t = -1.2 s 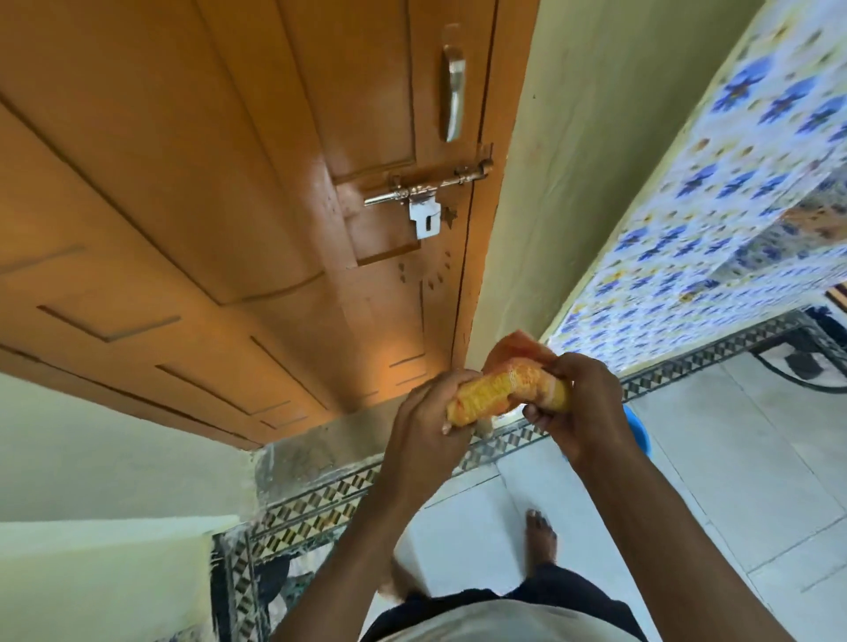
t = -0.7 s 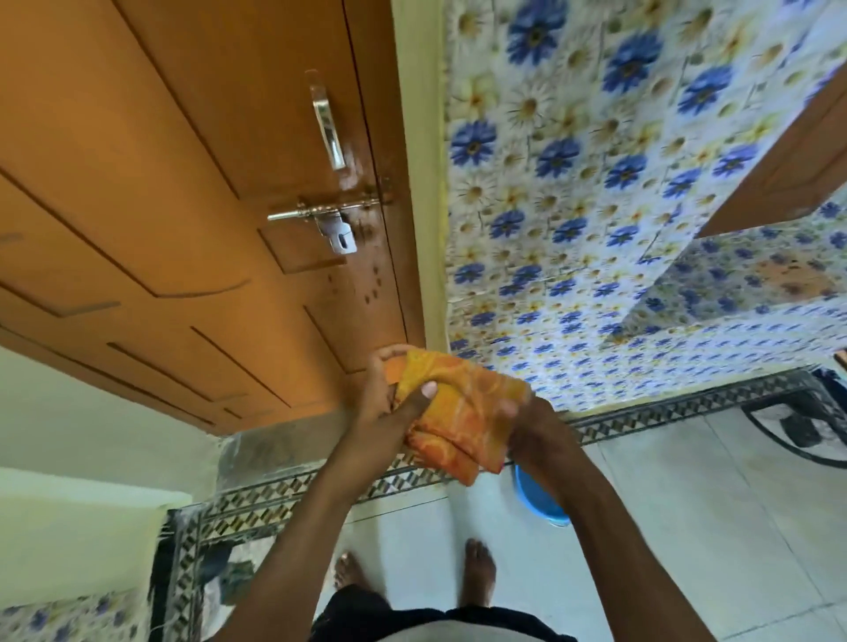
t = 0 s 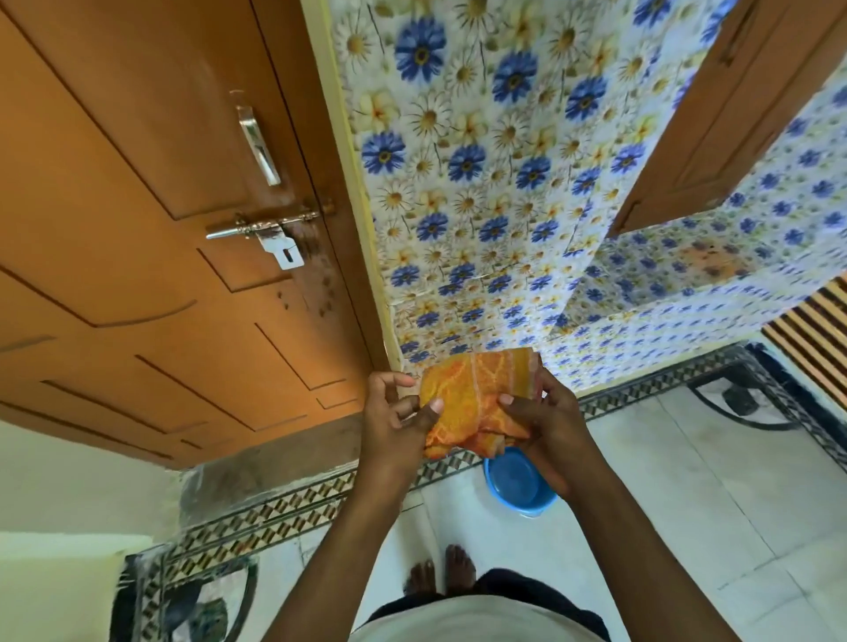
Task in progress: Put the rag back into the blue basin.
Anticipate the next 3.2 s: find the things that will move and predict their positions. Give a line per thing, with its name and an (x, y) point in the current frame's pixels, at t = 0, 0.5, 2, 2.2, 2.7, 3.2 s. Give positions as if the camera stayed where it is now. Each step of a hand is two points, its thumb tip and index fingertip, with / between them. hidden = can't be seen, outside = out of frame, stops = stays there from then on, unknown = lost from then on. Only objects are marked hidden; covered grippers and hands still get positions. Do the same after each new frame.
orange-yellow rag: (476, 400) (549, 406) (582, 415) (552, 437) (515, 471) (511, 468)
left hand: (439, 399)/(420, 390) (531, 415)/(523, 405) (572, 418)/(559, 404) (547, 436)/(529, 424) (509, 478)/(508, 478) (508, 483)/(504, 477)
right hand: (498, 402)/(501, 370) (572, 406)/(566, 367) (598, 417)/(588, 398) (564, 442)/(561, 425) (523, 459)/(523, 465) (516, 463)/(511, 464)

